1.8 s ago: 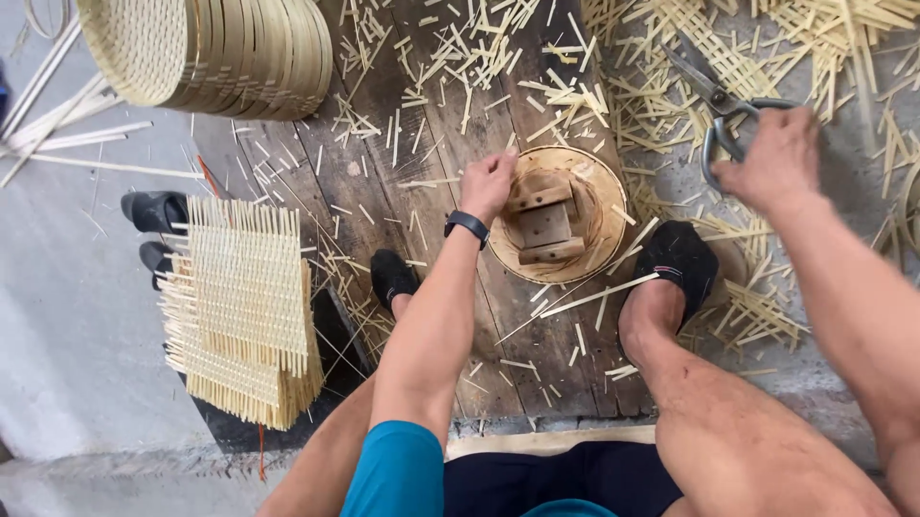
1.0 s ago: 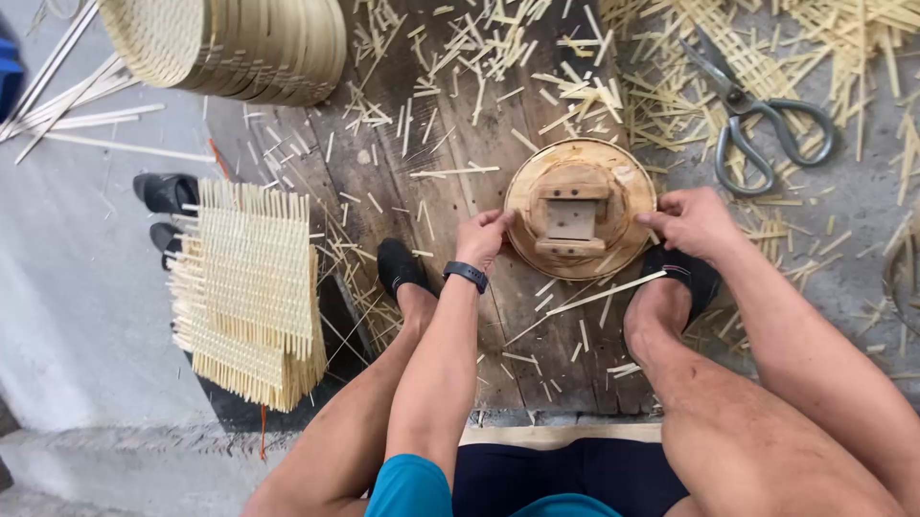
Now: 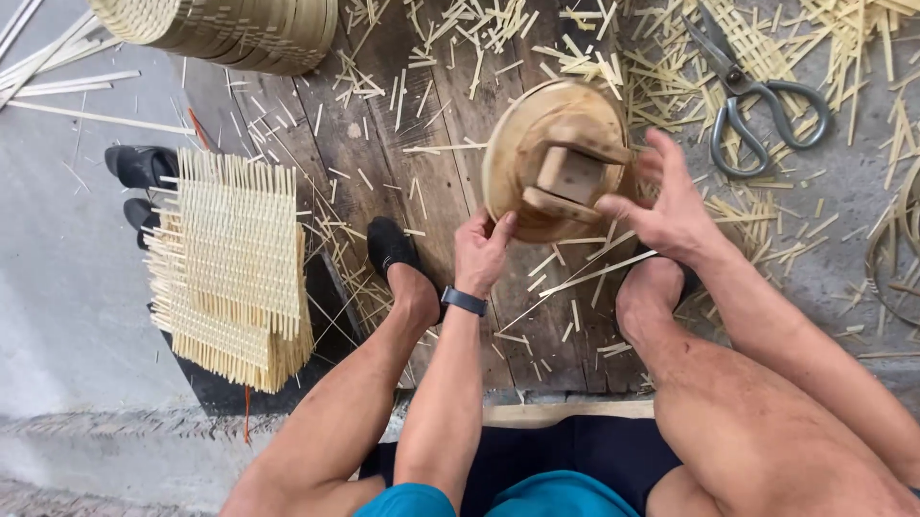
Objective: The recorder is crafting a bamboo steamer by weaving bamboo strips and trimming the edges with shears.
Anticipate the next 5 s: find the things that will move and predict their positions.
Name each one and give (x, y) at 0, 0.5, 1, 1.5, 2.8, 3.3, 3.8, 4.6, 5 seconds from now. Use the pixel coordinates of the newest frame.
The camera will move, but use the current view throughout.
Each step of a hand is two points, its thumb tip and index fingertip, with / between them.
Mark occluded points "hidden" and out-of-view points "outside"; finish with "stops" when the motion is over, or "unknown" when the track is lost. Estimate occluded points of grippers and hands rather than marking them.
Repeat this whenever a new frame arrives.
round wooden mold with handle: (558, 162) (591, 177) (727, 147) (706, 141) (611, 186) (554, 177) hidden hidden hidden
round woven bamboo tray: (551, 158) (574, 169) (531, 179) (520, 139) outside stops
woven bamboo mat: (240, 237) (240, 237) (240, 237) (240, 237) (240, 237) (240, 237) (481, 169) (550, 168) (567, 164)
left hand: (507, 216)/(512, 207) (516, 164)/(531, 165) (478, 160)/(465, 157) (521, 219)/(529, 192) (425, 118)/(409, 101) (360, 207)/(312, 178) (486, 232)/(492, 222) (479, 196)/(475, 181) (473, 177)/(426, 161)
right hand: (605, 197)/(655, 144) (593, 226)/(646, 139) (752, 196)/(755, 135) (740, 194)/(750, 140) (668, 181)/(638, 162) (600, 198)/(594, 192) (647, 125)/(621, 131) (720, 151)/(763, 112) outside

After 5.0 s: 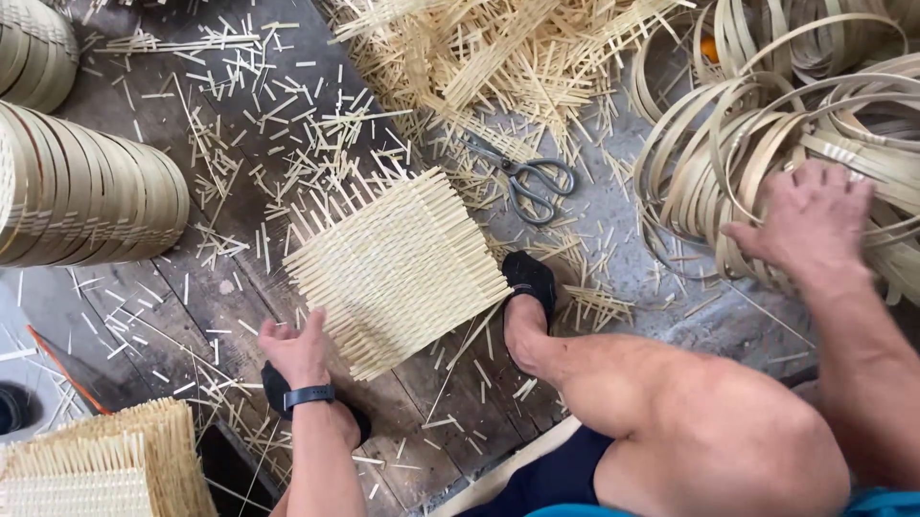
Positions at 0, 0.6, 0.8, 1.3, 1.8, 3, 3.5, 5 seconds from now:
thin bamboo hoop: hidden hidden (399, 273) (432, 312) (466, 350) (401, 306) (378, 287) (405, 263)
left hand: (329, 312)/(280, 316) (322, 267)/(344, 237) (251, 288)/(285, 262) (322, 291)/(343, 321) (293, 290)/(374, 326) (273, 297)/(298, 305) (276, 284)/(310, 294) (357, 301)/(350, 300)
right hand: (723, 216)/(773, 177) (558, 259)/(541, 255) (462, 308)/(448, 277) (401, 214)/(450, 228) (377, 342)/(371, 327) (421, 195)/(448, 234) (431, 221)/(430, 236) (446, 229)/(453, 223)

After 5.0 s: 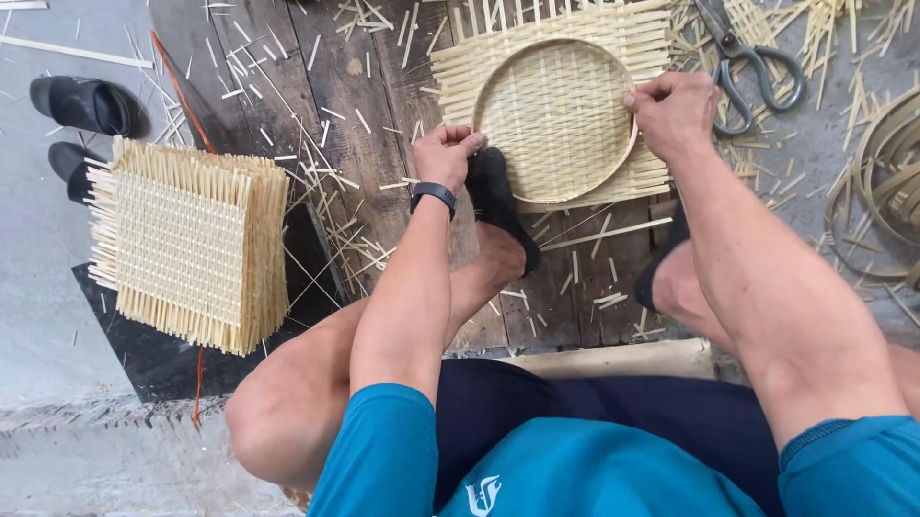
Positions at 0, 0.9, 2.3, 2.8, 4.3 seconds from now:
metal shears: (735, 50) (735, 50) (735, 50) (735, 50) (705, 52)
round wooden mold with handle: hidden (676, 179) hidden hidden (558, 72)
woven bamboo mat: (553, 112) (553, 85) (540, 101) (540, 88) (561, 65)
left hand: (480, 138)/(472, 135) (536, 39)/(537, 28) (525, 25)/(513, 50) (478, 22)/(456, 13) (582, 66)/(490, 68)
right hand: (629, 102)/(638, 98) (508, 181)/(504, 133) (556, 9)/(572, 29) (483, 8)/(493, 30) (700, 116)/(730, 82)

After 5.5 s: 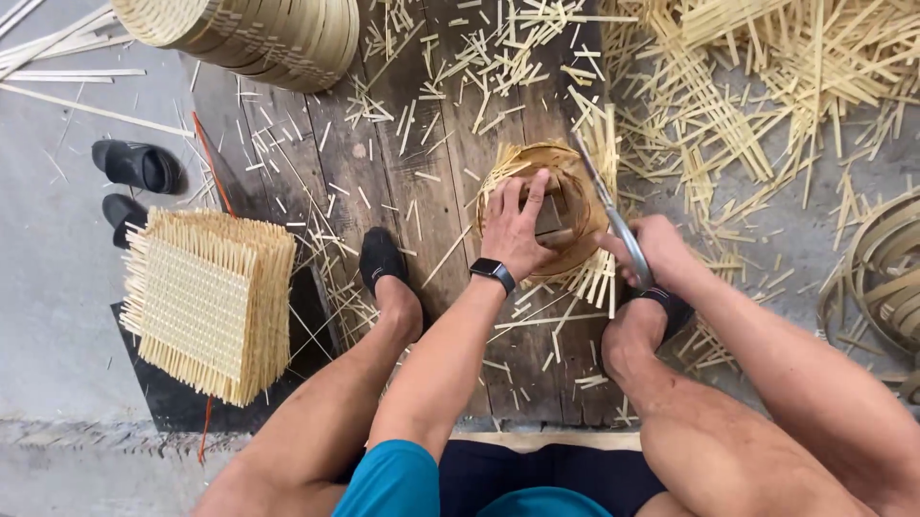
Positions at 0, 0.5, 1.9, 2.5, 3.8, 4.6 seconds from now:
metal shears: (615, 218) (654, 219) (656, 177) (646, 178) (645, 185) (647, 174)
round wooden mold with handle: (549, 208) (558, 201) (573, 213) (572, 219) (578, 214) (568, 211)
woven bamboo mat: (552, 211) (561, 204) (570, 215) (569, 222) (575, 213) (568, 211)
left hand: (552, 250)/(543, 170) (606, 228)/(534, 172) (592, 258)/(574, 172) (600, 236)/(564, 179) (572, 255)/(572, 178) (564, 265)/(580, 183)
right hand: (611, 213)/(624, 221) (642, 258)/(694, 233) (694, 187)/(704, 184) (674, 189)/(698, 188) (659, 206)/(700, 171) (667, 197)/(692, 174)

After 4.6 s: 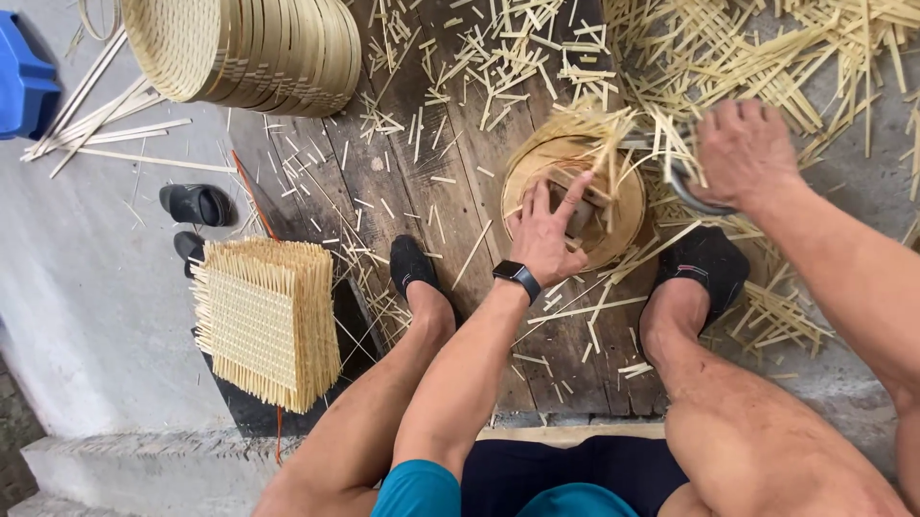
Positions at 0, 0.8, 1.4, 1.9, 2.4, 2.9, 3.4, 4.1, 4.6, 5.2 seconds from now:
metal shears: (664, 146) (667, 151) (776, 94) (795, 103) stops
round wooden mold with handle: (574, 198) (571, 205) (567, 210) (565, 214) (581, 220) (579, 221) (584, 208) (607, 216) (717, 196) (722, 198)
woven bamboo mat: (574, 198) (571, 206) (567, 212) (566, 217) (582, 222) (580, 223) (584, 211) (591, 197) (534, 210) (532, 147)
left hand: (578, 254)/(581, 168) (598, 247)/(588, 172) (556, 211)/(593, 180) (540, 141)/(527, 137) (594, 148)/(583, 141) (509, 200)/(508, 200) (523, 237)/(535, 238) (564, 229)/(554, 204) (461, 185)/(466, 224) (505, 224)/(512, 197)
right hand: (691, 168)/(719, 140) (704, 142)/(718, 147) (758, 155)/(838, 118) (694, 153)/(690, 136) (634, 201)/(648, 194) (640, 224)/(652, 224) (643, 235)/(633, 231) (604, 229)/(600, 201) (767, 219)/(715, 184) (761, 222)/(725, 198)

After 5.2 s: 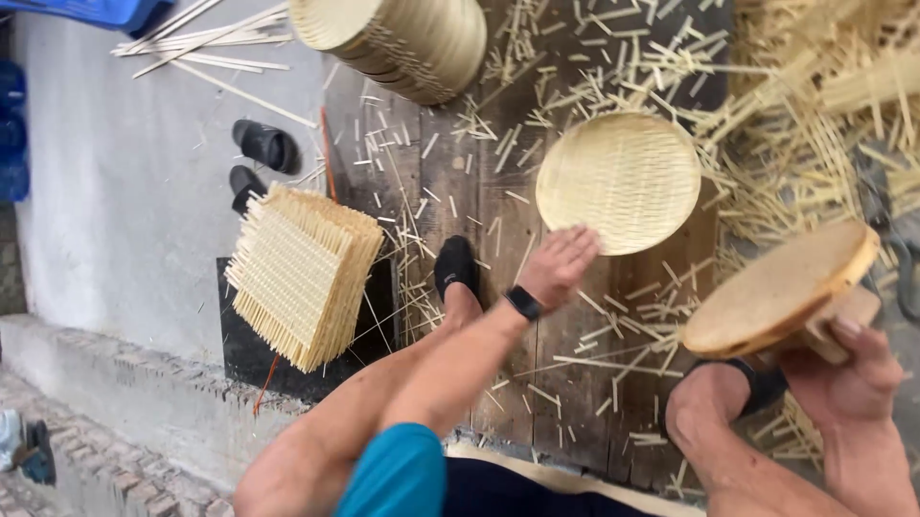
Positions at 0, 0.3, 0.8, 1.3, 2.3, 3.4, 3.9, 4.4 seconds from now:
round wooden mold with handle: (786, 292) (778, 300) (779, 306) (654, 262) (643, 237) hidden hidden hidden
woven bamboo mat: (618, 184) outside outside (349, 20) hidden hidden hidden hidden
woven bamboo mat: (287, 273) (287, 273) (287, 273) (287, 273) (319, 217) (634, 237) (617, 238) (617, 231)
left hand: (567, 246)/(583, 223) (377, 60)/(394, 35) (356, 36)/(370, 18) (591, 251)/(595, 245) (354, 238)/(354, 236) (578, 274)/(557, 238) (552, 243)/(548, 230) (518, 213)/(470, 188)
right hand: (832, 323)/(798, 291) (829, 326)/(803, 291) (820, 326)/(796, 291) (724, 257)/(674, 248) (708, 296)/(696, 299) (705, 274)/(711, 256) (886, 300)/(918, 281) outside

